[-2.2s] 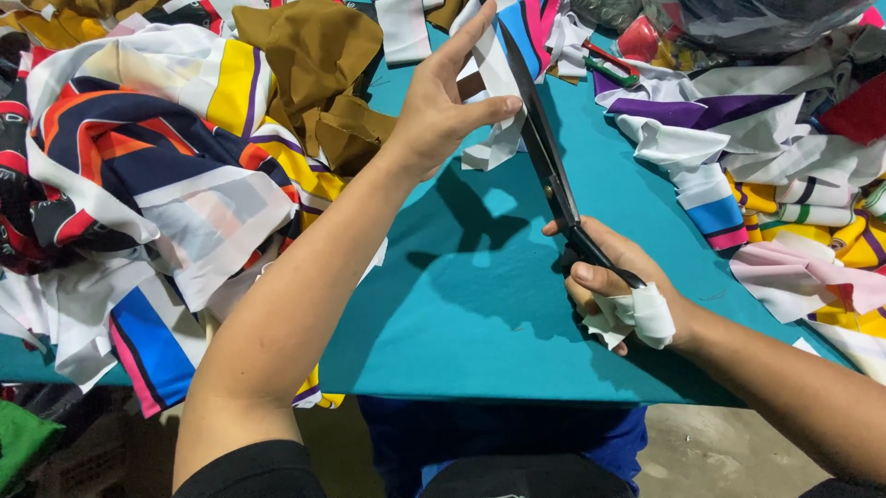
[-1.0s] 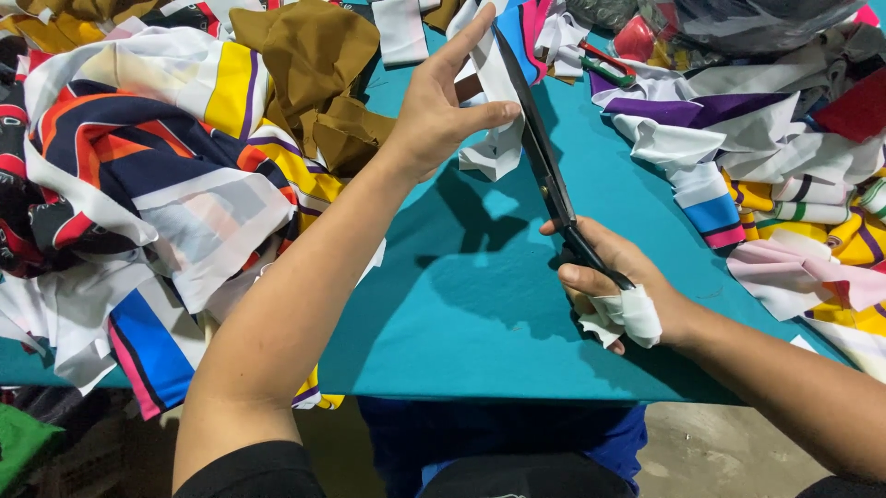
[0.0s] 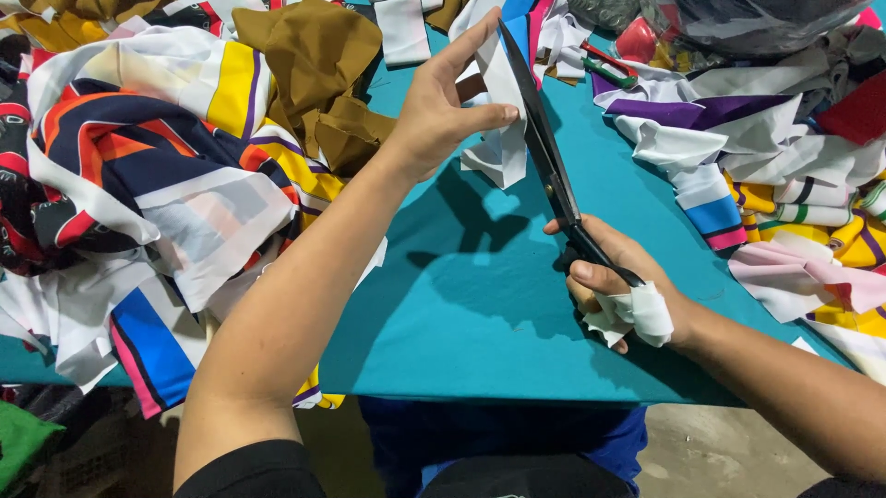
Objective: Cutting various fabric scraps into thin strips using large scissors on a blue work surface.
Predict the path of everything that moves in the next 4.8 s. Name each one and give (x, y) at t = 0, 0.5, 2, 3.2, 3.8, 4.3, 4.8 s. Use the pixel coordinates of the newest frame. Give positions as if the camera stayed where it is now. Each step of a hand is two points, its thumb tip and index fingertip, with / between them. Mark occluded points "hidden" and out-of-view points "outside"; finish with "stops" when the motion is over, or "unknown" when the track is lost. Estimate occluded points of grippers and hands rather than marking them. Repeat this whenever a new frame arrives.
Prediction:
left hand: (515, 109)/(498, 17) (499, 83)/(491, 19) (509, 90)/(490, 10) (506, 80)/(492, 10) (511, 95)/(485, 9) (519, 103)/(491, 9) (500, 84)/(481, 9)

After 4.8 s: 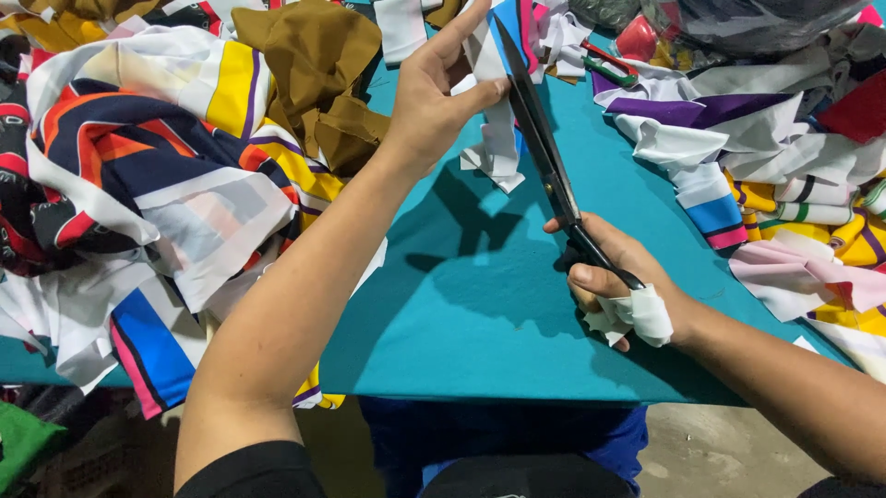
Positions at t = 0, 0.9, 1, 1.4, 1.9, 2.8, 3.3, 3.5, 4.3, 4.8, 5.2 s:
left hand: (502, 81)/(483, 6) (521, 101)/(489, 5) (519, 101)/(489, 5) (501, 85)/(490, 17) (509, 89)/(489, 12) (511, 90)/(493, 7) (518, 99)/(497, 8) (520, 101)/(497, 8) (517, 95)/(492, 5) (513, 91)/(493, 6) (507, 87)/(490, 6)

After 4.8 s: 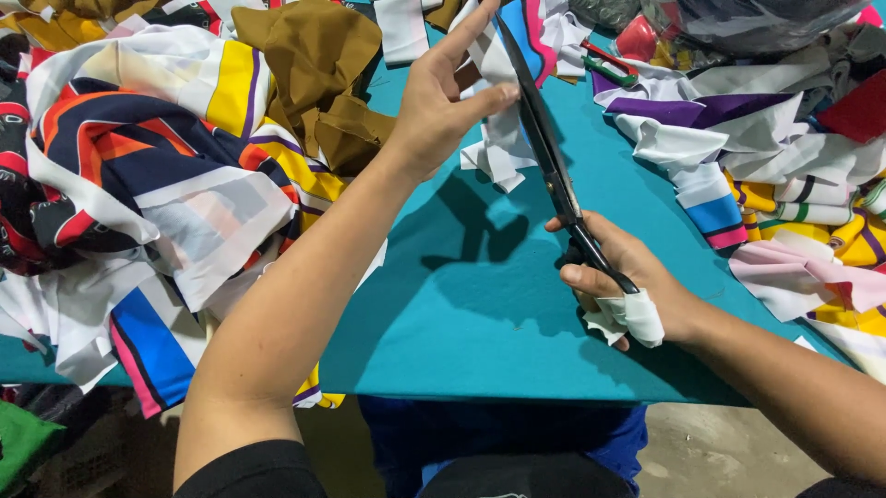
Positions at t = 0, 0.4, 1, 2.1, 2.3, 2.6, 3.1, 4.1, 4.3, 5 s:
left hand: (513, 91)/(493, 5) (507, 86)/(490, 5) (516, 104)/(497, 8) (509, 92)/(487, 3) (514, 95)/(490, 7) (513, 95)/(493, 4) (498, 78)/(483, 0) (497, 70)/(489, 4) (497, 71)/(490, 7) (514, 98)/(491, 5)

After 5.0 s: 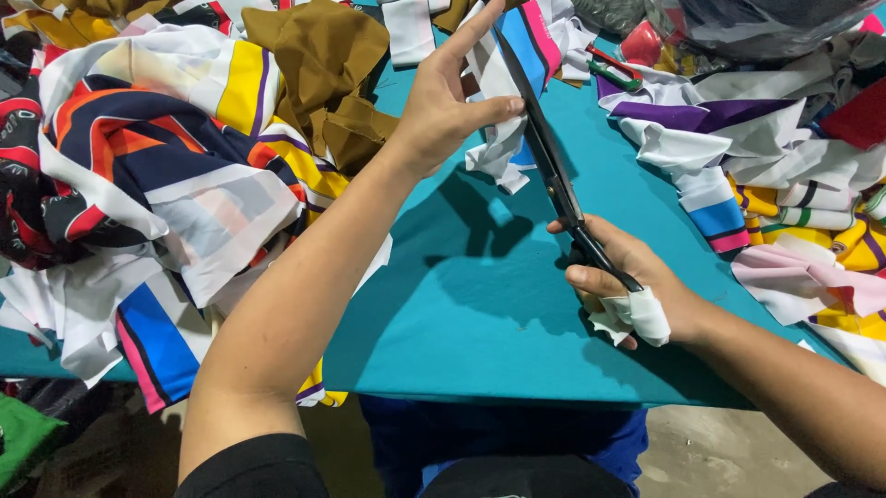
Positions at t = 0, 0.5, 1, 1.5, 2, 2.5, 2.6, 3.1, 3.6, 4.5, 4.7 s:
large black scissors: (556, 185) (554, 187) (558, 187) (560, 184) (549, 190) (556, 190) (556, 189) (551, 190) (557, 191) (548, 189) (581, 150)
blue, pink and white fabric strip: (509, 69) (496, 63) (505, 68) (509, 71) (495, 62) (504, 69) (505, 69) (497, 69) (504, 77) (494, 75) (462, 88)
left hand: (518, 100)/(497, 8) (501, 82)/(486, 4) (501, 91)/(493, 10) (515, 104)/(494, 9) (495, 76)/(488, 5) (513, 102)/(492, 5) (512, 103)/(493, 4) (499, 88)/(493, 7) (508, 105)/(497, 8) (486, 85)/(486, 7) (394, 24)/(424, 4)
right hand: (572, 275)/(547, 230) (577, 274)/(549, 231) (582, 273)/(548, 232) (579, 273)/(550, 229) (574, 277)/(547, 235) (584, 274)/(548, 231) (582, 273)/(549, 231) (574, 274)/(546, 233) (586, 275)/(550, 233) (572, 279)/(545, 234) (600, 251)/(605, 152)

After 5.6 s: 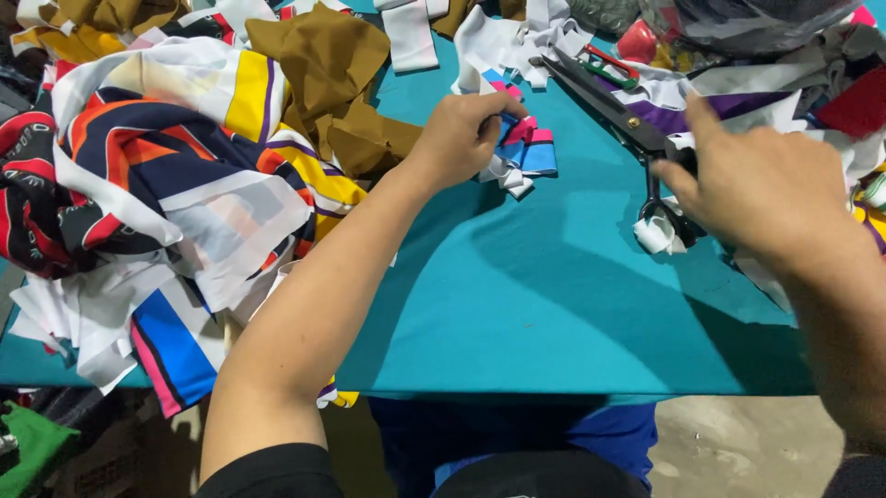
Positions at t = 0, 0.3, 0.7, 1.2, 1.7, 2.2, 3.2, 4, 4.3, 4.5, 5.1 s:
large black scissors: (637, 130) (637, 130) (637, 130) (637, 130) (637, 130) (637, 130) (703, 69) (599, 157) (580, 145) (575, 140) (589, 145)
blue, pink and white fabric strip: (518, 138) (528, 120) (521, 104) (573, 115) (568, 100) (530, 146) (532, 137) (495, 128) stops
left hand: (494, 119)/(524, 120) (525, 107)/(550, 71) (464, 58)/(460, 12) (535, 136)/(560, 69) (551, 108)/(570, 59) (477, 70)/(496, 42) (491, 69)/(443, 5) (554, 114)/(559, 163) (529, 99)/(546, 145) (515, 96)/(536, 144) (520, 102)/(546, 155)
right hand: (653, 166)/(700, 90) (560, 149)/(585, 77) (558, 160)/(545, 178) (647, 83)/(631, 79) (533, 163)/(550, 132) (541, 232)/(520, 207) (669, 102)/(703, 77) (570, 176)/(580, 142) (602, 185)/(608, 163) (600, 195)/(602, 155) (577, 223)/(587, 103)

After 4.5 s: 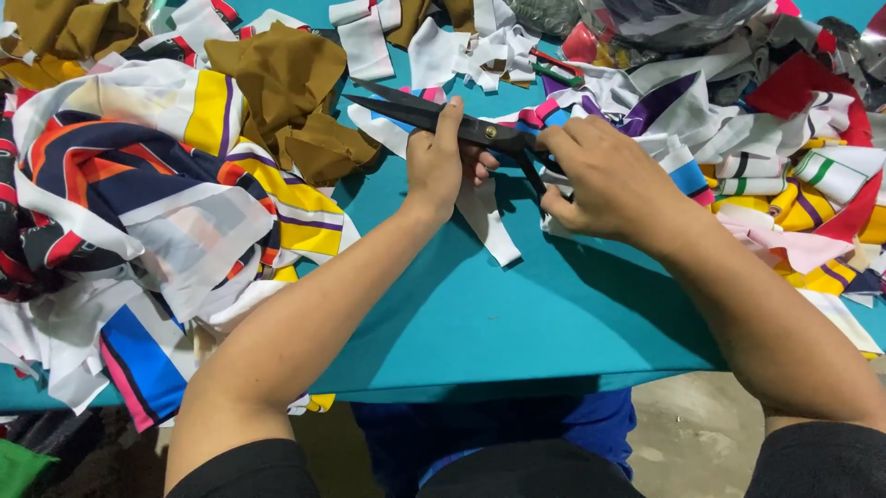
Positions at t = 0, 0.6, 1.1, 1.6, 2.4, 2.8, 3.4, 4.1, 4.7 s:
large black scissors: (491, 134) (501, 137) (535, 107) (569, 73) (612, 70) (523, 87) (607, 40) (617, 35) (543, 77)
blue, pink and white fabric strip: (399, 127) (399, 127) (399, 127) (487, 141) (492, 135) (473, 126) (493, 95) (543, 142) (507, 123)
left hand: (458, 101)/(484, 145) (461, 105)/(494, 154) (477, 124)/(496, 142) (523, 151)/(529, 156) (457, 126)/(452, 87) (420, 86)/(394, 23) (417, 71)/(404, 55) (542, 184)/(498, 208) (434, 73)/(417, 78)
right hand: (548, 188)/(546, 151) (533, 217)/(528, 104) (529, 203)/(542, 124) (541, 161)/(573, 95) (559, 127)/(613, 67) (530, 168)/(548, 105) (592, 111)/(622, 62) (578, 103)/(623, 48) (544, 159)/(568, 95)

